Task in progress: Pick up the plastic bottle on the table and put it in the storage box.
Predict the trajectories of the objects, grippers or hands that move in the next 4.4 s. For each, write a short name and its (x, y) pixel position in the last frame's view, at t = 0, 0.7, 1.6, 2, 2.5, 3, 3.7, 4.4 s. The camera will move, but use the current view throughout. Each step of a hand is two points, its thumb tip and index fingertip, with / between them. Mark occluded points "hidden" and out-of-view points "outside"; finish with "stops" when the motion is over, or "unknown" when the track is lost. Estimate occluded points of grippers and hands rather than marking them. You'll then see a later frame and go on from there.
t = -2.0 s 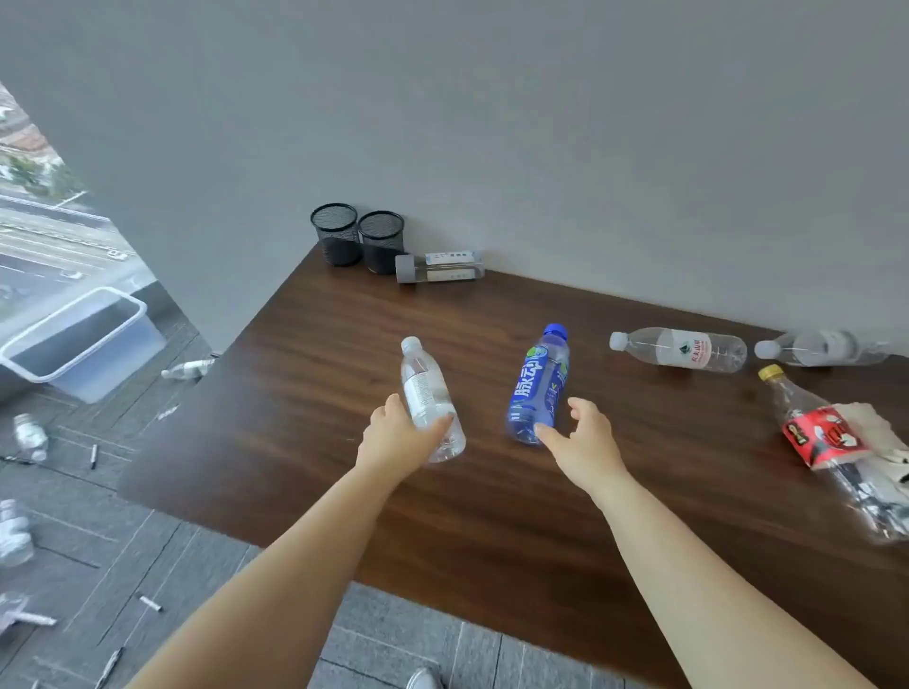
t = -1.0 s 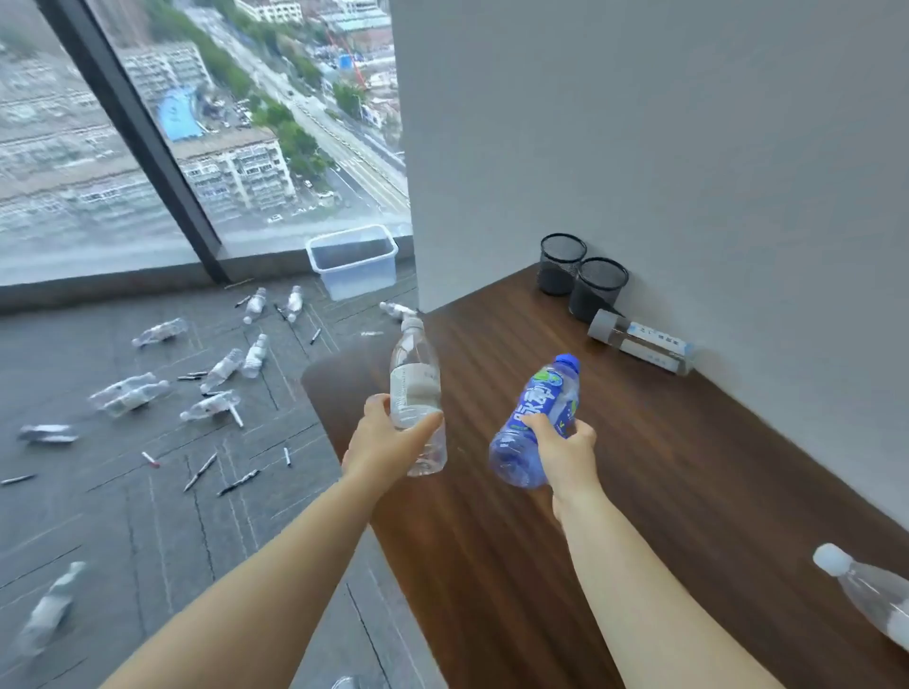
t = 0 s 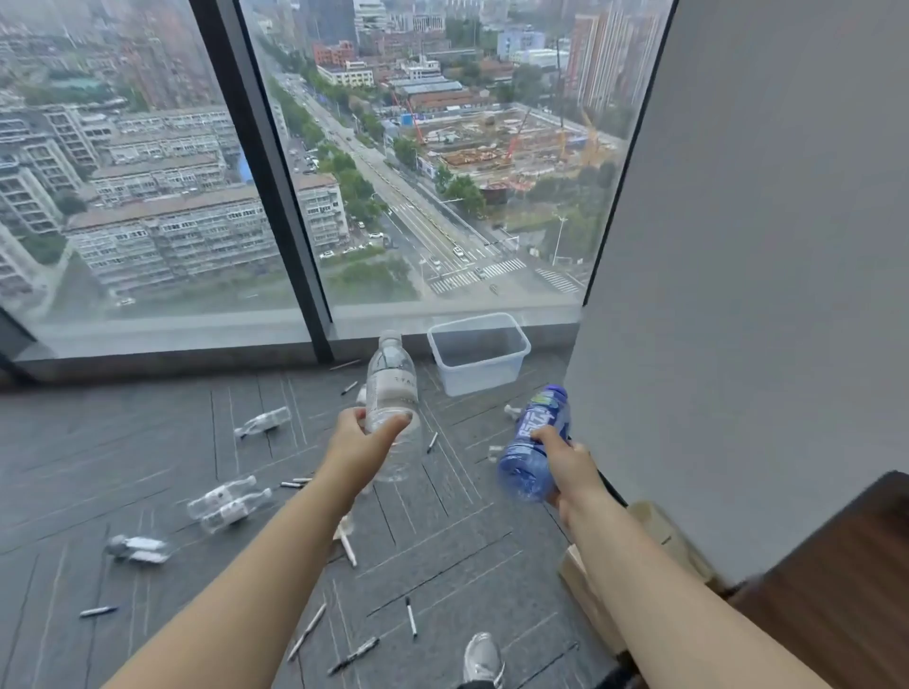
clear bottle with white label: (392, 402) (446, 236) (439, 188) (439, 188) hidden hidden hidden hidden
blue drink bottle: (535, 440) (528, 300) (483, 231) (494, 354) stops
left hand: (408, 410)/(372, 406) (454, 250)/(440, 272) (421, 229)/(414, 244) (434, 229)/(434, 242) (555, 234)/(551, 246) (848, 598)/(828, 614) outside unknown
right hand: (528, 435)/(532, 439) (525, 293)/(524, 308) (490, 214)/(497, 237) (487, 247)/(484, 256) (601, 280)/(595, 284) outside unknown

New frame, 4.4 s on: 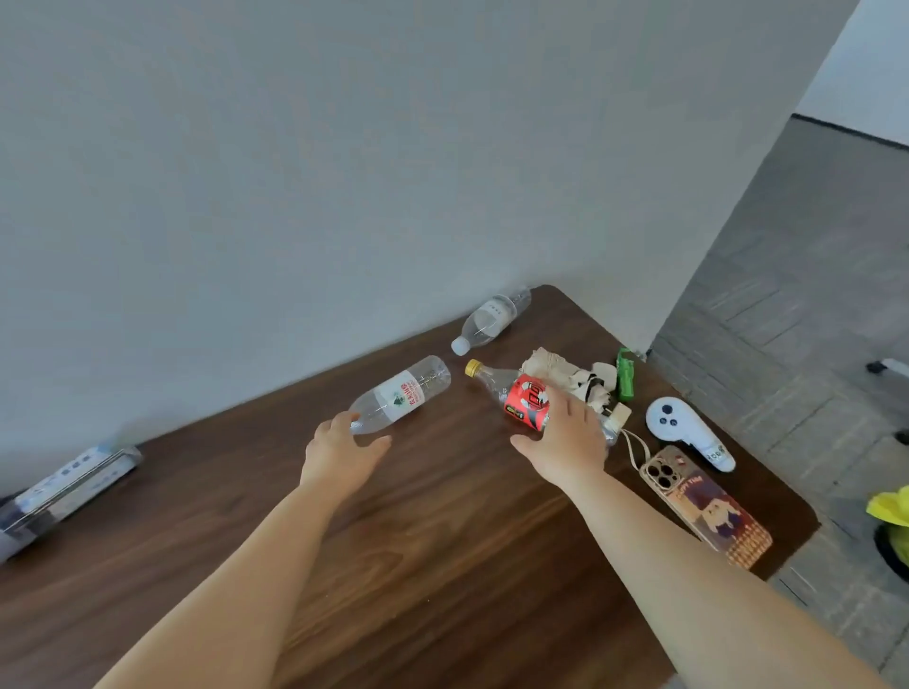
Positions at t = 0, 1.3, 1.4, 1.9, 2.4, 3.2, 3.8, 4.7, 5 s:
water bottle with red and white label: (402, 393) (243, 477) (111, 571) hidden hidden hidden hidden hidden hidden
red-label cola bottle with yellow cap: (537, 405) (384, 454) (300, 515) hidden hidden hidden hidden hidden hidden
left hand: (386, 437)/(355, 412) (270, 519)/(205, 509) (140, 626)/(49, 632) unknown
right hand: (511, 432)/(555, 385) (366, 460)/(386, 408) (272, 528)/(303, 460) unknown

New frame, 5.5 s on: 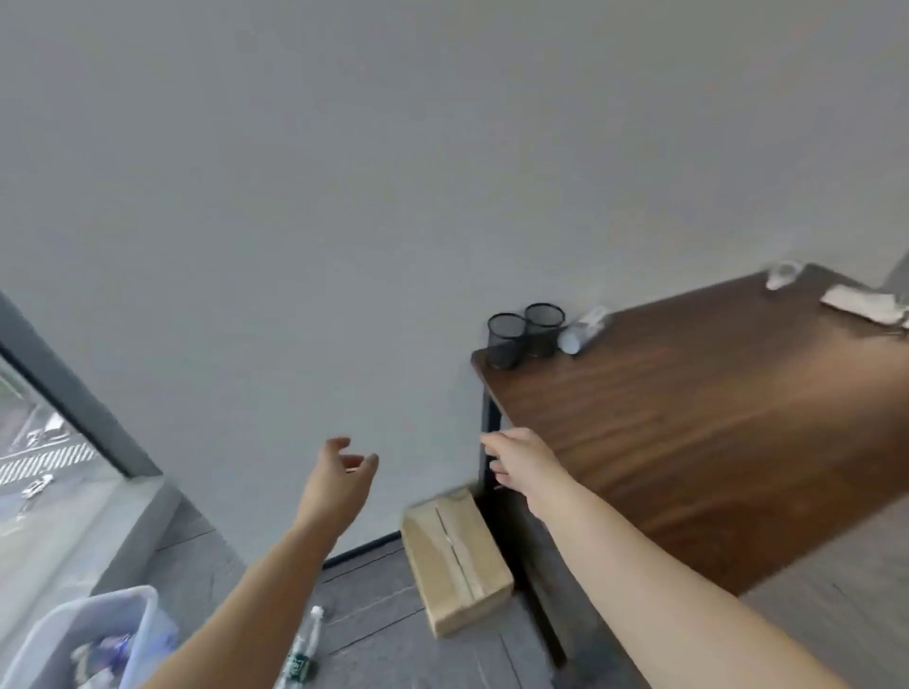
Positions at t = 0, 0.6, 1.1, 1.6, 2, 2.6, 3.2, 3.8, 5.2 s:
clear bottle with pale label and white cap: (783, 274) (783, 274) (783, 274) (783, 274) (786, 272) (762, 286) (684, 316) (671, 314) outside
square clear bottle with gray cap: (584, 330) (584, 330) (584, 330) (584, 330) (584, 330) (584, 330) (589, 326) (598, 346) outside
left hand: (362, 454)/(339, 441) (899, 402)/(850, 381) (839, 298)/(806, 294) (780, 287)/(752, 285) (772, 298)/(748, 298) (754, 296)/(729, 298) (612, 318)/(587, 311) (630, 340)/(599, 342) unknown
right hand: (469, 437)/(476, 455) outside outside (838, 277)/(835, 262) (807, 275)/(783, 255) (775, 288)/(754, 273) (685, 321)/(665, 302) (670, 322)/(651, 301) outside/(567, 659)

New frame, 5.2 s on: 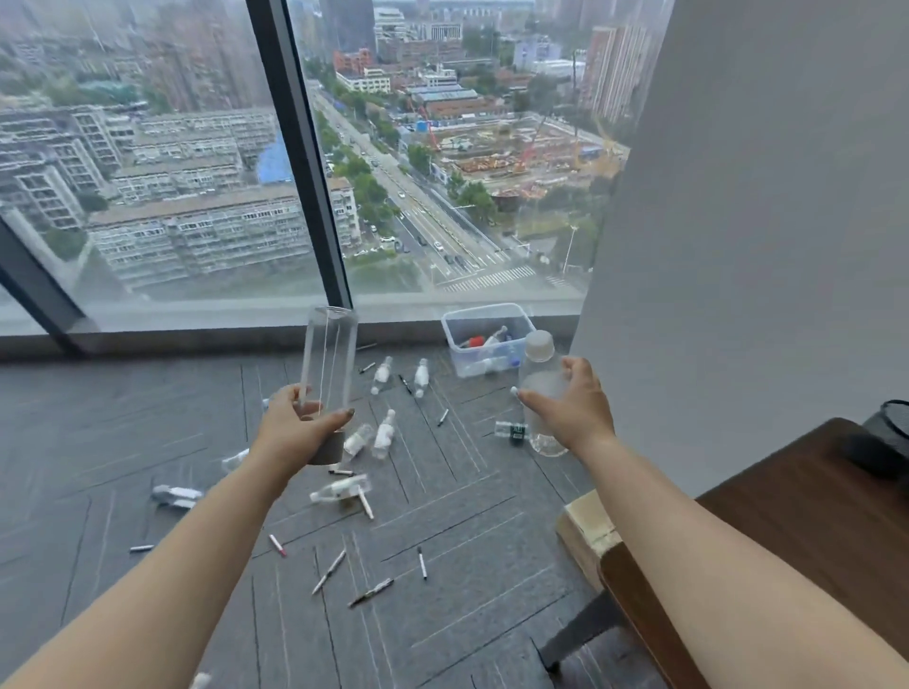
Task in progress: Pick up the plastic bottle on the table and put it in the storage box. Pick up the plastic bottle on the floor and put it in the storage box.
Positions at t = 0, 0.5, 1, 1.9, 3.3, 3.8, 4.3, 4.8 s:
clear bottle with pale label and white cap: (544, 393) (503, 304) (508, 219) (471, 226) hidden hidden hidden hidden
square clear bottle with gray cap: (327, 381) (381, 294) (440, 217) (467, 206) (466, 250) hidden hidden hidden
left hand: (351, 408)/(317, 385) (396, 306)/(375, 294) (450, 222)/(434, 218) (471, 204)/(460, 205) (432, 232)/(419, 236) (311, 317)/(298, 323) (277, 394)/(267, 393) (326, 438)/(317, 432)
right hand: (516, 389)/(555, 360) (488, 299)/(517, 290) (500, 215)/(523, 212) (508, 215)/(520, 228) (504, 243)/(508, 243) (401, 287)/(405, 292) (357, 366)/(370, 367) (370, 408)/(380, 405)

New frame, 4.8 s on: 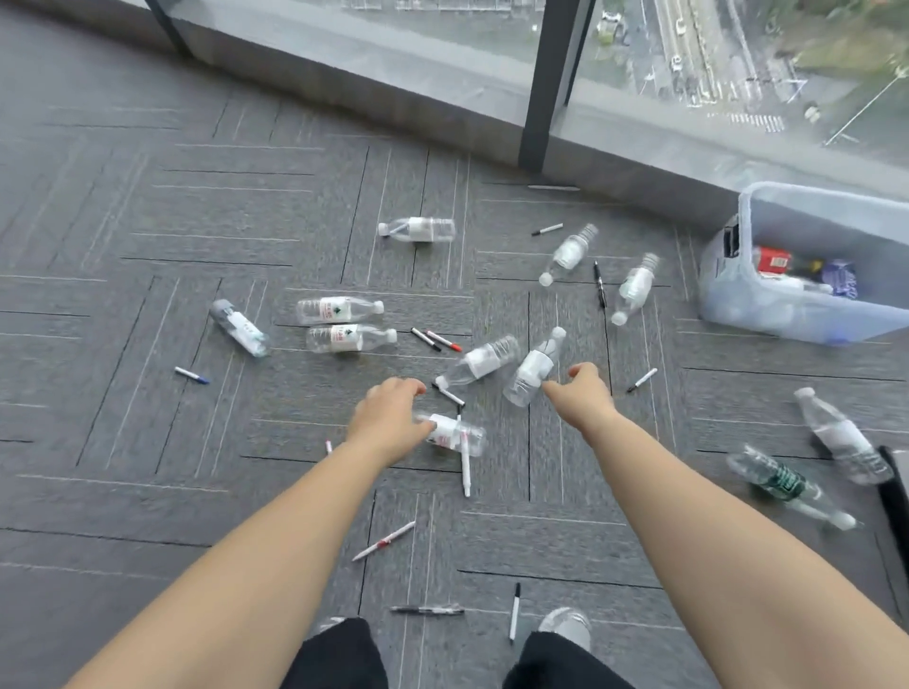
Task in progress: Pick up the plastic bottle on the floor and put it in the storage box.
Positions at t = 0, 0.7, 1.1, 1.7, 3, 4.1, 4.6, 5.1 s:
water bottle with red and white label: (450, 433) (445, 435) (464, 374) (690, 201) (865, 174) (804, 253) stops
clear bottle with white label: (535, 367) (541, 359) (546, 343) (818, 292) hidden (869, 282) stops
left hand: (433, 418)/(422, 385) (430, 439)/(444, 411) (451, 406)/(444, 375) outside outside outside outside (849, 475)/(840, 434)
right hand: (547, 381)/(569, 374) (501, 388)/(513, 367) (524, 366)/(527, 351) outside outside outside outside outside

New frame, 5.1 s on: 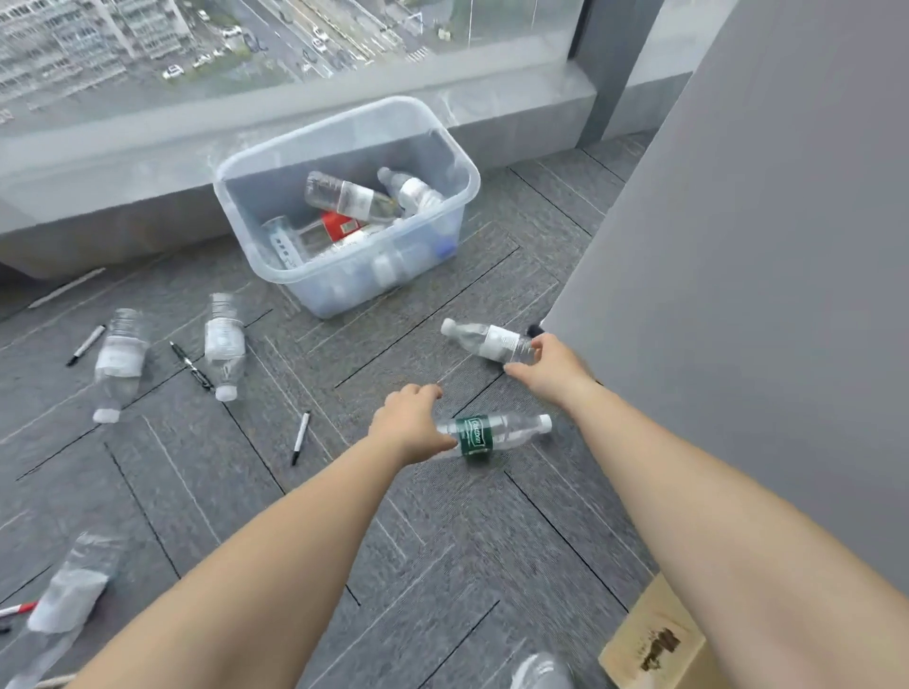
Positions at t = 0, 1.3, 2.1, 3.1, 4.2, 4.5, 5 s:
water bottle with green label: (480, 433) (360, 356) hidden (360, 233) stops
clear bottle with white label: (496, 342) (480, 281) outside (338, 104) (398, 189) stops
left hand: (458, 439)/(440, 390) (345, 390)/(318, 364) unknown
right hand: (502, 365)/(527, 350) (470, 322)/(498, 291) unknown

